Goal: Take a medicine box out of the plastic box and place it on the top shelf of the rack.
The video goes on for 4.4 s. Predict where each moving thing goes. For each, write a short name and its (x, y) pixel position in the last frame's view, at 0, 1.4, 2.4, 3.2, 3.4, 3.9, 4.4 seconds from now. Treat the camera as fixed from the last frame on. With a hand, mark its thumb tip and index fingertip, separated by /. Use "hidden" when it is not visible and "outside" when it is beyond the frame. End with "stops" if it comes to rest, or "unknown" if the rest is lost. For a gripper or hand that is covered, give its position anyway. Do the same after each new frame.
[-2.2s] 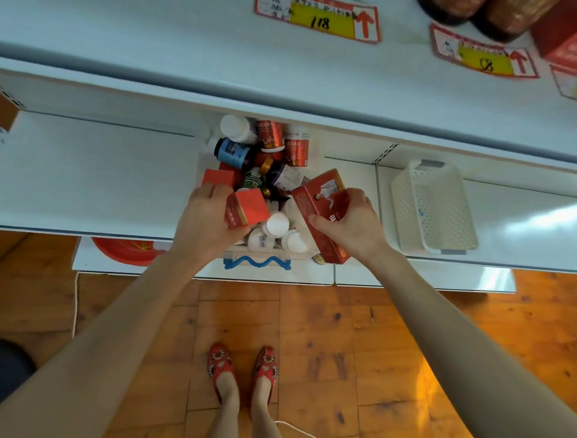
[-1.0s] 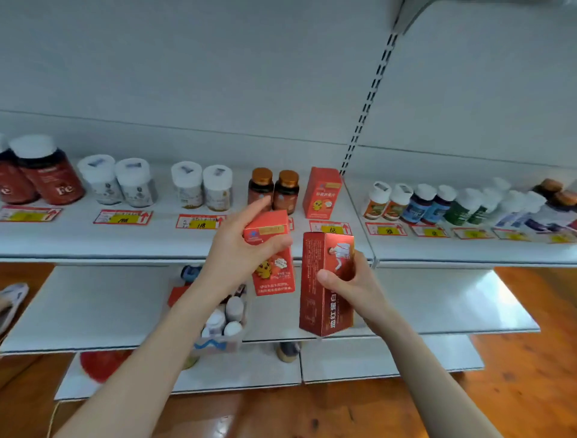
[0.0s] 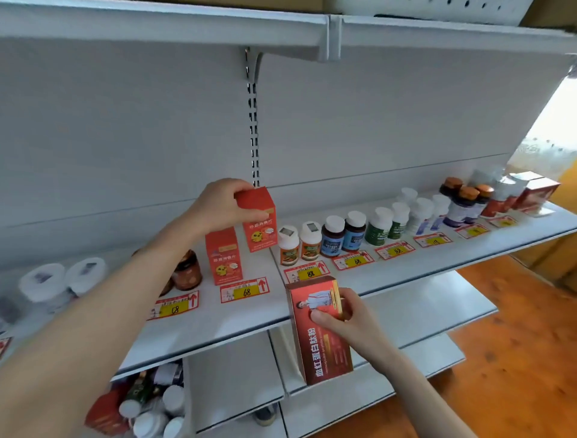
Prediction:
small red medicine box with yellow cartoon: (258, 219) (253, 246) stops
dark red medicine box with doctor picture: (320, 330) (301, 348) (322, 315) outside outside outside outside
left hand: (270, 212)/(259, 190) (255, 254)/(253, 223) (288, 254)/(286, 247) (548, 273)/(537, 246) (565, 250)/(559, 227) outside/(573, 180) (559, 226)/(543, 231)
right hand: (309, 313)/(322, 296) (289, 332)/(303, 314) (321, 299)/(333, 286) outside outside outside outside

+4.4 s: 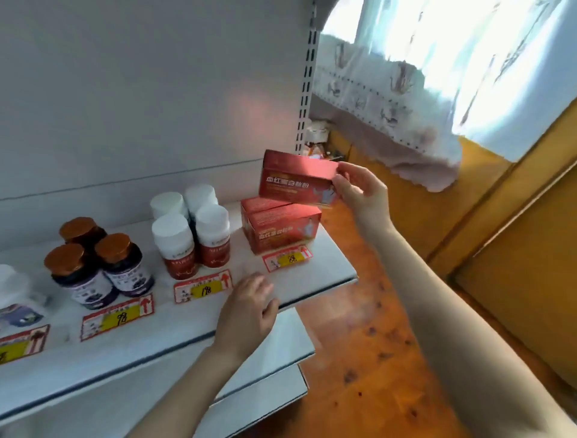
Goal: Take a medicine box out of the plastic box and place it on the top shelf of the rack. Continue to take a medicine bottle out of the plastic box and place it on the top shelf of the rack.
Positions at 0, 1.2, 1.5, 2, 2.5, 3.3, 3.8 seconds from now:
dark red medicine box with doctor picture: (298, 179) (265, 187) (273, 189) stops
left hand: (274, 298)/(271, 297) (274, 298)/(270, 289) (275, 297)/(269, 293) (189, 377)/(189, 350) unknown
right hand: (335, 176)/(335, 165) (295, 181)/(287, 179) (300, 172)/(293, 170) (190, 213)/(181, 209) outside unknown

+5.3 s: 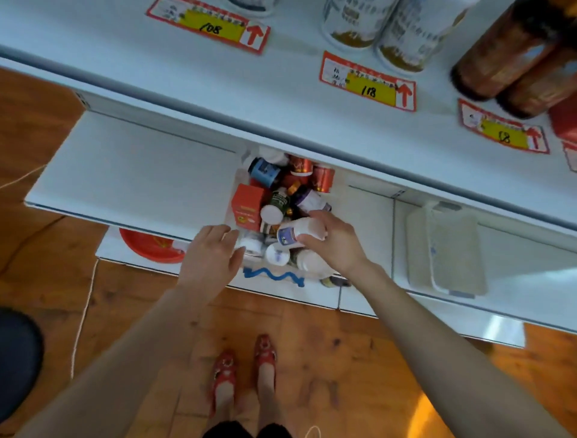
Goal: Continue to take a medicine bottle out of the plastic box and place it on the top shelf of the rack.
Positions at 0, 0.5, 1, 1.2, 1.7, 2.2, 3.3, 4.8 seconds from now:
white bottle with blue label: (299, 232) (330, 255) (334, 260) (347, 274) outside outside outside outside
white bottle with green label: (276, 205) (285, 202) (277, 224) (287, 249) outside hidden outside outside
left hand: (231, 264)/(227, 247) (289, 218)/(266, 194) (272, 244)/(255, 219) (285, 261)/(271, 231) (549, 334)/(523, 256) unknown
right hand: (301, 234)/(309, 212) (333, 256)/(345, 238) (338, 259)/(350, 242) (363, 266)/(369, 245) outside outside outside outside

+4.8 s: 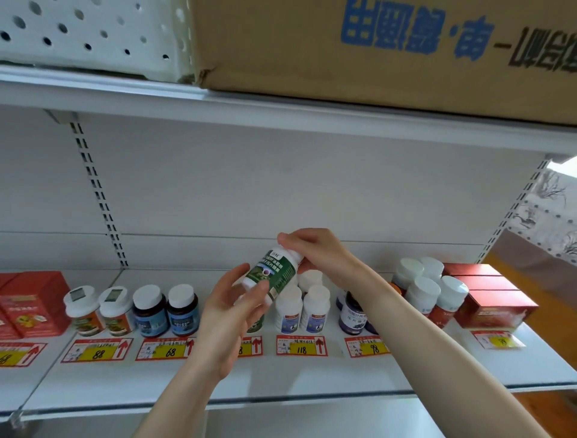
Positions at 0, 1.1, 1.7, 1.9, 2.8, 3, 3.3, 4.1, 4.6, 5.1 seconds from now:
white bottle with green label: (271, 273) (231, 265) (224, 290) (223, 287) (226, 279) stops
left hand: (269, 289)/(255, 263) (213, 381)/(205, 389) (212, 383)/(204, 387) (204, 390)/(196, 398) outside outside outside outside outside outside
right hand: (276, 235)/(277, 250) (225, 251)/(223, 238) (215, 274)/(216, 264) (210, 269)/(212, 262) outside outside outside outside outside outside

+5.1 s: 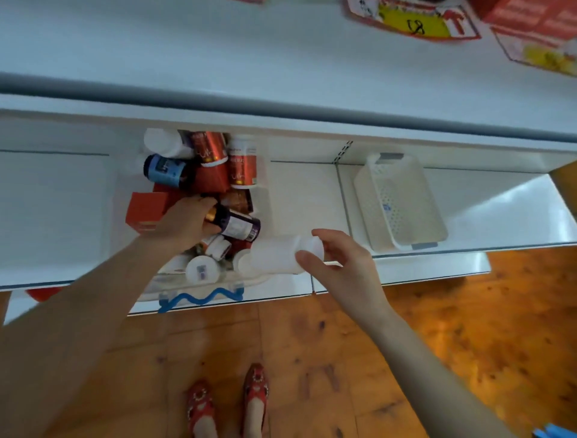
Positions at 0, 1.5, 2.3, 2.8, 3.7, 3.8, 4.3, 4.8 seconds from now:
white bottle with blue label: (284, 255) outside outside outside outside outside outside outside
dark purple bottle with orange cap: (234, 224) hidden outside outside outside outside outside outside
left hand: (220, 226)/(214, 203) outside outside outside outside outside outside outside
right hand: (298, 252)/(306, 228) outside outside outside outside outside outside outside

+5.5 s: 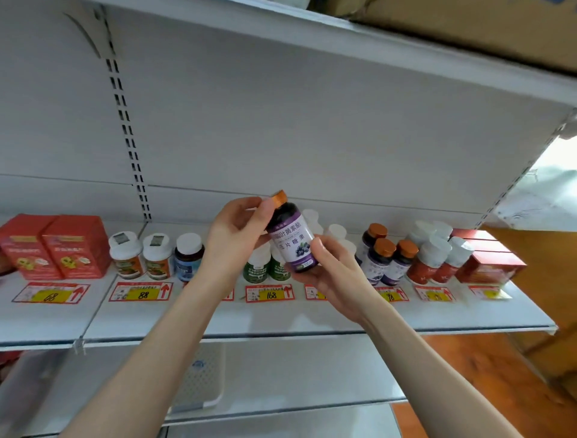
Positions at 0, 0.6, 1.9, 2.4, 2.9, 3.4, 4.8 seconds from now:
dark purple bottle with orange cap: (291, 235) (370, 239) (399, 235) hidden hidden hidden hidden
left hand: (271, 202)/(267, 199) (371, 235)/(365, 196) (388, 332)/(386, 336) (391, 320)/(379, 328) outside outside outside
right hand: (310, 241)/(294, 239) (379, 198)/(372, 189) (397, 228)/(392, 225) (383, 215)/(375, 218) (109, 282)/(107, 280) outside outside

